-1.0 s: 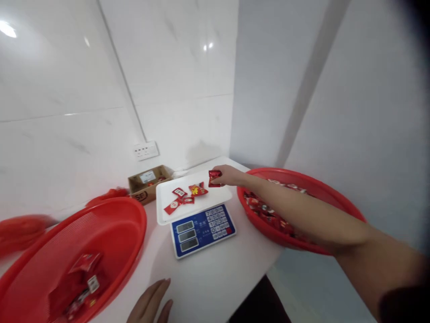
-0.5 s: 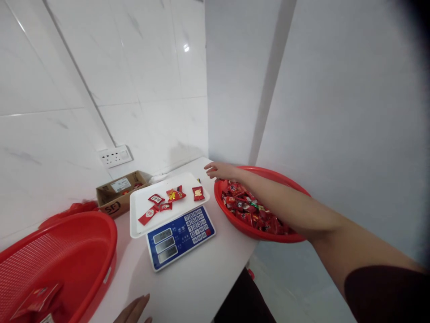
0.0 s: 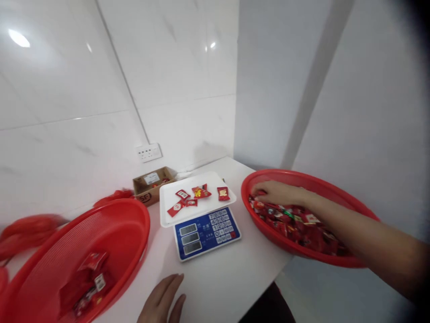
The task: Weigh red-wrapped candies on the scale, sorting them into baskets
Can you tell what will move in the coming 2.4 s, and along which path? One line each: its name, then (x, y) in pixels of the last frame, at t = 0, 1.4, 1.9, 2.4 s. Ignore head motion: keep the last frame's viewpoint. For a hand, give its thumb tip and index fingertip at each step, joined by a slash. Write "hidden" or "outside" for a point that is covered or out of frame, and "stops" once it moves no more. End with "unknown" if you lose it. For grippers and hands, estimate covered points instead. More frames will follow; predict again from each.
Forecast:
left hand: (181, 298)/(181, 275) (181, 299)/(183, 279) (181, 295)/(184, 274) (144, 274)/(139, 256)
right hand: (256, 199)/(253, 199) (270, 211)/(272, 198) (263, 221)/(257, 214) unknown

